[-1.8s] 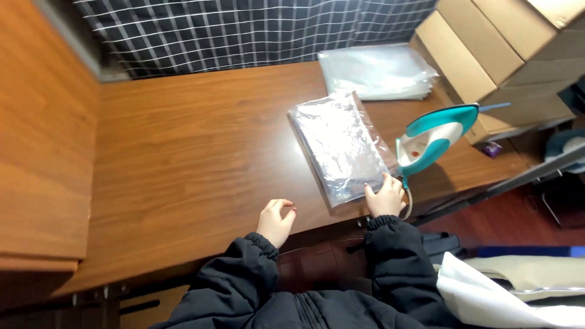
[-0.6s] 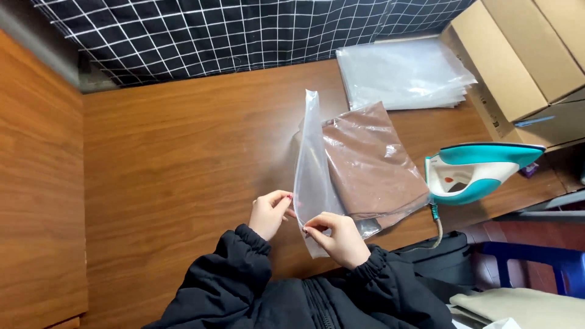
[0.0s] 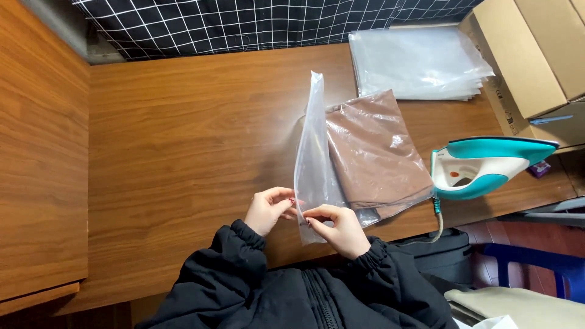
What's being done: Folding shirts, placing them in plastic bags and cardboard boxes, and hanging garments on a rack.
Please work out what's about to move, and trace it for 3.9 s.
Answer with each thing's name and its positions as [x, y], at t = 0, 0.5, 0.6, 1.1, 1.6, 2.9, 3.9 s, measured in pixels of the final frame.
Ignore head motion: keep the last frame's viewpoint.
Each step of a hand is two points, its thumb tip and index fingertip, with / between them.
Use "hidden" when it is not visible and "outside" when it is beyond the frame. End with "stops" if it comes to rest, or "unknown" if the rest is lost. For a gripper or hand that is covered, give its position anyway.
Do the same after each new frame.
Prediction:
clear zip plastic bag: [336, 160] [340, 162] [340, 162] [341, 163] [341, 162] [265, 153] [255, 118]
brown shirt: [375, 154] [375, 154] [375, 154] [375, 154] [375, 154] [309, 133] [293, 96]
left hand: [292, 200]/[298, 192] [298, 207]/[301, 197] [298, 208]/[302, 198] [302, 209]/[306, 200] [308, 210]/[307, 206] [195, 207]/[197, 211] [235, 202]/[235, 214]
right hand: [308, 220]/[302, 214] [308, 222]/[303, 213] [307, 222]/[304, 213] [311, 221]/[307, 209] [307, 215]/[304, 208] [292, 188]/[301, 161] [238, 199]/[237, 219]

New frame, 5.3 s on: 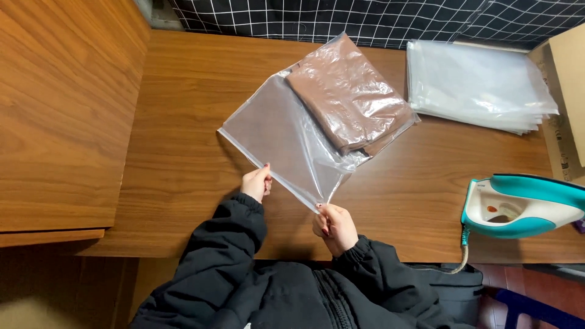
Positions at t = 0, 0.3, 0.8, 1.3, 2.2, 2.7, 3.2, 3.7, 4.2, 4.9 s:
clear zip plastic bag: [315, 123] [318, 122] [318, 122] [319, 124] [319, 126] [320, 130] [315, 131] [315, 128] [312, 128] [309, 133]
brown shirt: [350, 96] [350, 96] [350, 96] [350, 96] [350, 96] [350, 96] [350, 96] [350, 96] [347, 101] [338, 94]
left hand: [271, 164]/[271, 178] [241, 141]/[244, 154] [221, 132]/[228, 144] [242, 158]/[249, 158] [249, 163]/[256, 165] [268, 163]/[258, 176] [286, 180]/[292, 156] [288, 155]/[295, 138] [313, 128]/[311, 133] [324, 112]/[316, 120]
right hand: [316, 206]/[325, 224] [326, 208]/[338, 227] [329, 207]/[343, 227] [336, 204]/[348, 228] [337, 205]/[349, 228] [328, 213]/[346, 236] [295, 195]/[315, 192] [291, 184]/[301, 186] [288, 172]/[304, 183] [381, 86]/[388, 86]

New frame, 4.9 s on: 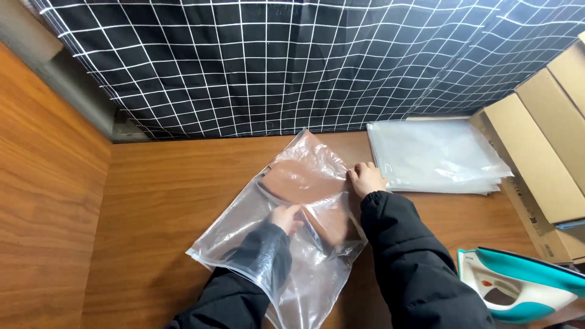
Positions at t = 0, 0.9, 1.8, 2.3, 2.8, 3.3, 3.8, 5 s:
clear zip plastic bag: [288, 227] [280, 257] [313, 259] [342, 247] [370, 234] [406, 222] [383, 234] [325, 258]
brown shirt: [313, 190] [308, 241] [225, 311] [201, 308] [196, 295] [197, 286] [163, 275] [163, 275]
left hand: [300, 206]/[293, 211] [275, 247]/[265, 251] [166, 296]/[176, 287] [130, 296]/[138, 293] [115, 282]/[110, 290] [119, 277]/[99, 276] [249, 253]/[240, 241] [253, 251]/[242, 266]
right hand: [351, 170]/[356, 167] [368, 215]/[367, 221] [408, 221]/[407, 231] [445, 205]/[445, 215] [488, 193]/[483, 204] [540, 189]/[533, 198] [508, 201]/[513, 206] [424, 246]/[429, 253]

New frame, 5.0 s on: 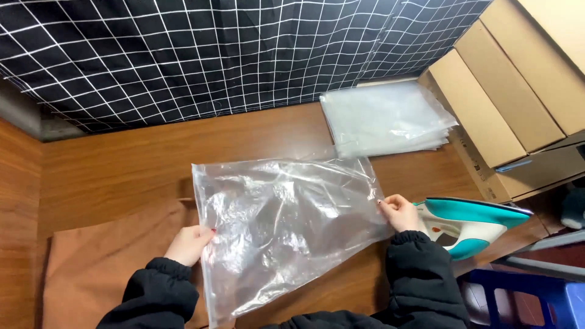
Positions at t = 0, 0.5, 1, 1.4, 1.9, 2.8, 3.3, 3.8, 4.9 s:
clear zip plastic bag: [285, 227] [287, 235] [290, 244] [290, 242] [292, 236] [292, 236] [292, 236] [292, 236] [324, 225]
stack of clear plastic bags: [386, 119] [386, 119] [386, 119] [386, 119] [386, 119] [390, 115] [384, 119] [289, 223] [258, 257]
left hand: [213, 230]/[203, 246] [202, 238]/[198, 257] [208, 219]/[190, 201] [255, 210]/[250, 186] [253, 205]/[246, 183] [254, 205]/[247, 183] [264, 215]/[251, 189] [267, 236]/[283, 256] [219, 223]/[204, 214]
right hand: [379, 202]/[384, 208] [374, 233]/[389, 245] [380, 210]/[393, 198] [321, 196]/[328, 176] [389, 148]/[393, 158] [386, 136]/[392, 147] [392, 129]/[392, 125] [279, 267]/[268, 265] [376, 244]/[379, 247]

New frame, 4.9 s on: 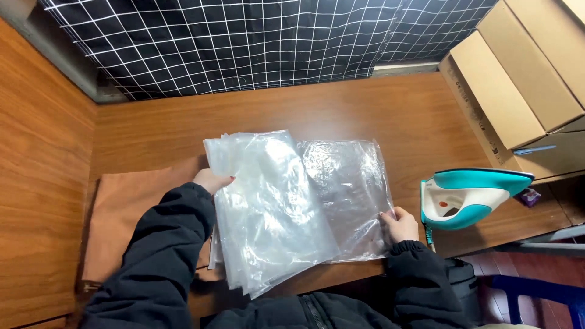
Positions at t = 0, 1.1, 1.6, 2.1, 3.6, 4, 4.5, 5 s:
brown shirt: [137, 219] [137, 219] [137, 219] [137, 219] [235, 199] [282, 176] [310, 174] [266, 183]
stack of clear plastic bags: [267, 210] [258, 202] [259, 202] [351, 142] [399, 105] stops
left hand: [235, 179]/[223, 173] [219, 173]/[198, 174] [232, 214]/[217, 196] [240, 187]/[230, 177] [175, 246]/[146, 244] [238, 222]/[223, 218] [273, 216]/[263, 213] [202, 230]/[203, 205]
right hand: [380, 215]/[384, 218] [294, 190]/[295, 181] [287, 204]/[290, 200] [376, 154]/[380, 161] [280, 173]/[290, 174] [340, 173]/[353, 170] [366, 156]/[375, 164] [183, 238]/[188, 228]

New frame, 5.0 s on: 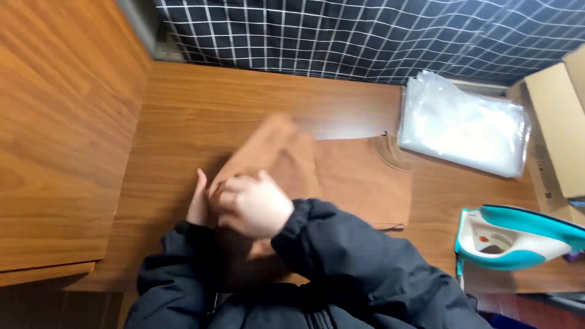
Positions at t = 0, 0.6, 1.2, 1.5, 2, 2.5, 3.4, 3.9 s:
brown shirt: [306, 178] [283, 195] [277, 197] [269, 197] [257, 203] stops
left hand: [230, 209]/[235, 185] [187, 209]/[162, 190] [153, 222]/[145, 213] [142, 225]/[133, 211] [134, 251]/[124, 256] [311, 206]/[303, 180] [307, 243]/[299, 204] [273, 251]/[285, 222]
right hand: [221, 218]/[227, 209] [353, 193]/[368, 176] [326, 188]/[340, 168] [323, 189]/[337, 169] [319, 188]/[333, 169] [323, 187]/[336, 168] [387, 196]/[404, 185] [390, 207]/[401, 220]

